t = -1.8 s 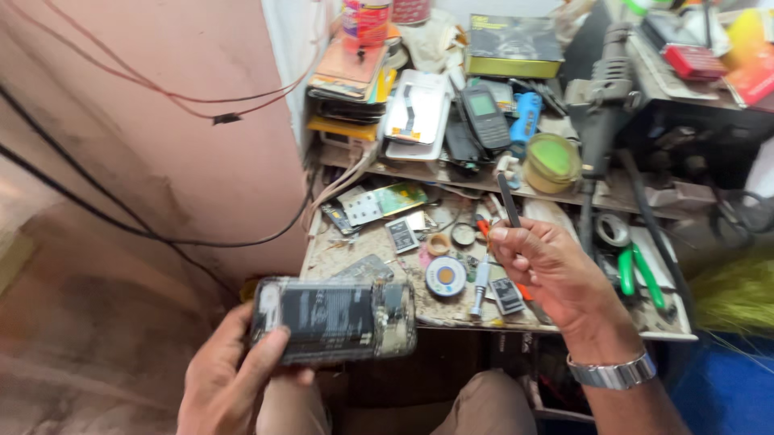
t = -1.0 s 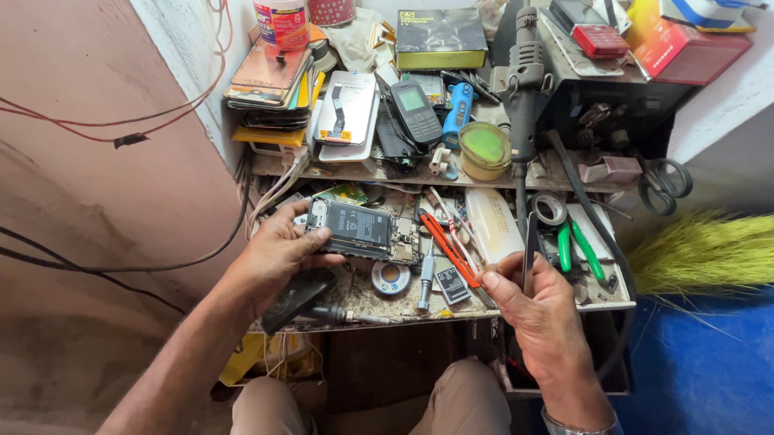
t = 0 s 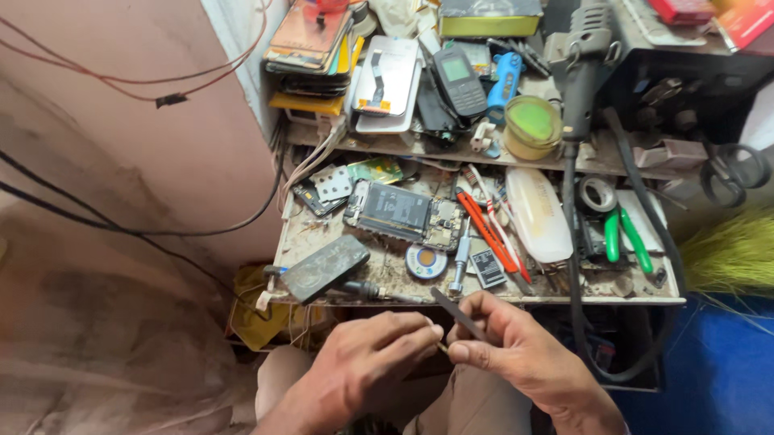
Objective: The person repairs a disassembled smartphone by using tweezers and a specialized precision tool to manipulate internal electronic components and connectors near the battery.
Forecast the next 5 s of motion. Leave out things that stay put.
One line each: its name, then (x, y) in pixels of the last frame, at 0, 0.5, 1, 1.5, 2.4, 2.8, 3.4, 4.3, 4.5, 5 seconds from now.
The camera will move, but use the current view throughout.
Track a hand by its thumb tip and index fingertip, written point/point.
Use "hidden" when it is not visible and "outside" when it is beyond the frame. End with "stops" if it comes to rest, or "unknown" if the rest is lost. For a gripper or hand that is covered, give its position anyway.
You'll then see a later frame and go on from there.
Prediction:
metal tweezers: (462, 317) (439, 324) (491, 292) (525, 318) (468, 338) stops
small gold flex cable: (443, 347) (417, 349) (412, 318) (407, 314) stops
left hand: (423, 376)/(435, 337) (390, 387)/(400, 348) (396, 355)/(403, 328) (397, 349)/(400, 319) (394, 355)/(398, 320) stops
right hand: (458, 349)/(460, 332) (435, 343)/(429, 349) (487, 305)/(469, 312) (540, 295)/(505, 314) (435, 328)/(451, 315) (432, 331)/(442, 313) stops

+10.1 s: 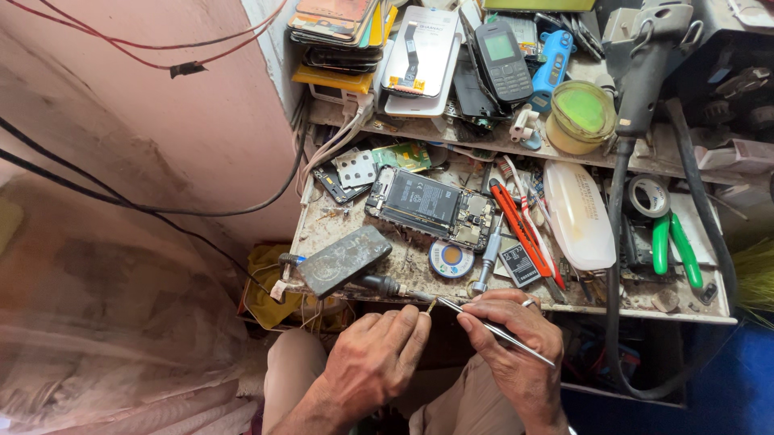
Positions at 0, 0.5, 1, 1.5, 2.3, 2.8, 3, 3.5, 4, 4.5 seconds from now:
left hand: (411, 347)/(421, 313) (409, 346)/(420, 309) (414, 330)/(421, 304) (417, 334)/(422, 302) (420, 324)/(422, 302) stops
right hand: (461, 318)/(469, 306) (460, 324)/(472, 308) (478, 321)/(486, 308) (462, 328)/(473, 309) (454, 325)/(469, 310) stops

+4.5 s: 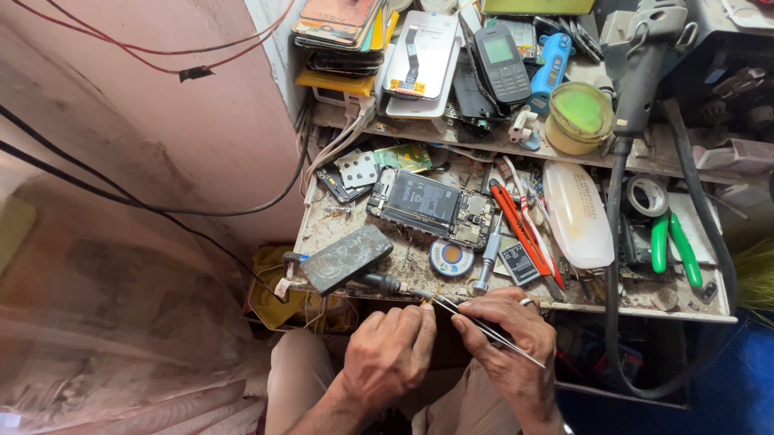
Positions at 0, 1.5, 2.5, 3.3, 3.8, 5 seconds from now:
metal tweezers: (487, 331) (489, 332) (488, 337) (506, 332) (510, 329) (480, 317)
small gold flex cable: (427, 301) (428, 300) (431, 300) (431, 299) (376, 300) hidden
left hand: (423, 322)/(424, 302) (421, 325)/(424, 301) (422, 329)/(425, 303) (422, 328)/(424, 302) (366, 321)/(358, 312) (276, 346)/(271, 340)
right hand: (455, 320)/(467, 306) (455, 321)/(466, 305) (456, 322)/(465, 308) (473, 312)/(482, 303) (474, 315)/(483, 302) (465, 323)/(473, 310)

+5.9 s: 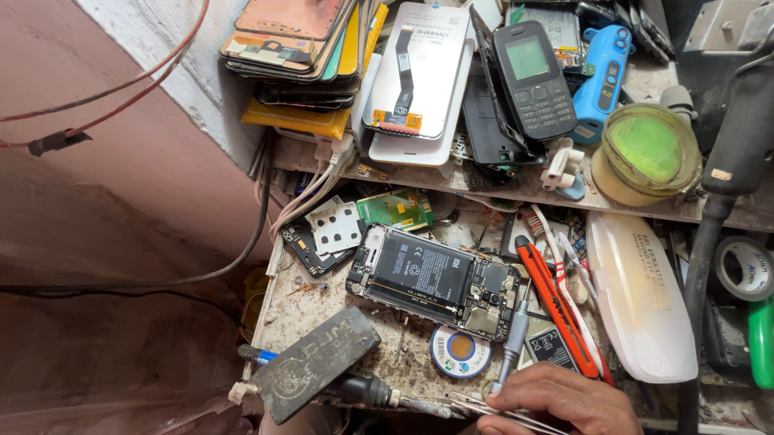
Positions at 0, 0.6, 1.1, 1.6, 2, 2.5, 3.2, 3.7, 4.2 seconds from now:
metal tweezers: (510, 416) (535, 425) (577, 370) (538, 381) (537, 390) (544, 391) (541, 426) (542, 396) (550, 391)
small gold flex cable: hidden hidden (349, 402) (333, 363) (322, 335) (310, 303) stops
left hand: (261, 398)/(255, 390) (275, 408)/(270, 396) outside/(322, 432) (285, 313)/(288, 294) (281, 311)/(299, 292) (266, 317)/(271, 288) (223, 355)/(218, 333) (232, 383)/(228, 361) (235, 387)/(231, 369)
right hand: (488, 420)/(496, 401) (498, 409)/(511, 399) (537, 359)/(542, 344) (498, 367)/(503, 358) (494, 377)/(501, 366) (497, 377)/(503, 366) (490, 399)/(503, 386) (495, 383)/(503, 373) (502, 381)/(510, 364)

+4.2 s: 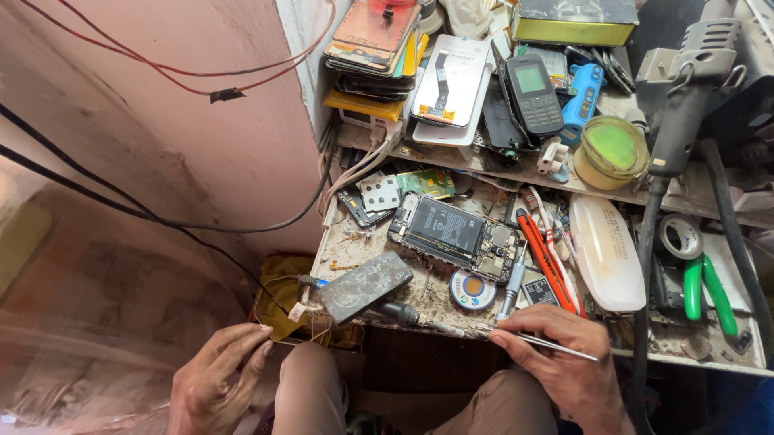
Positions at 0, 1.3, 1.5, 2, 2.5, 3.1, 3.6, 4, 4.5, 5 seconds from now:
opened smartphone with exposed battery: (453, 236) (453, 236) (453, 236) (453, 236) (470, 234) (420, 383) (453, 413) (413, 415) (439, 388) (461, 370)
metal tweezers: (536, 342) (530, 329) (536, 326) (566, 321) (577, 324) (668, 366) (588, 328) (572, 319) stops
left hand: (266, 347)/(264, 329) (266, 367)/(262, 343) (271, 359)/(264, 335) (425, 277)/(443, 215) (447, 272)/(470, 204) (384, 402)/(387, 347) (394, 415)/(396, 407) (388, 409)/(389, 396) (409, 366)/(415, 357) (432, 350)/(434, 337)
right hand: (498, 337)/(504, 323) (493, 334)/(496, 320) (502, 329)/(505, 314) (529, 316)/(534, 304) (541, 318)/(546, 308) (617, 354)/(624, 346) (550, 325)/(557, 316) (535, 317)/(539, 306) stops

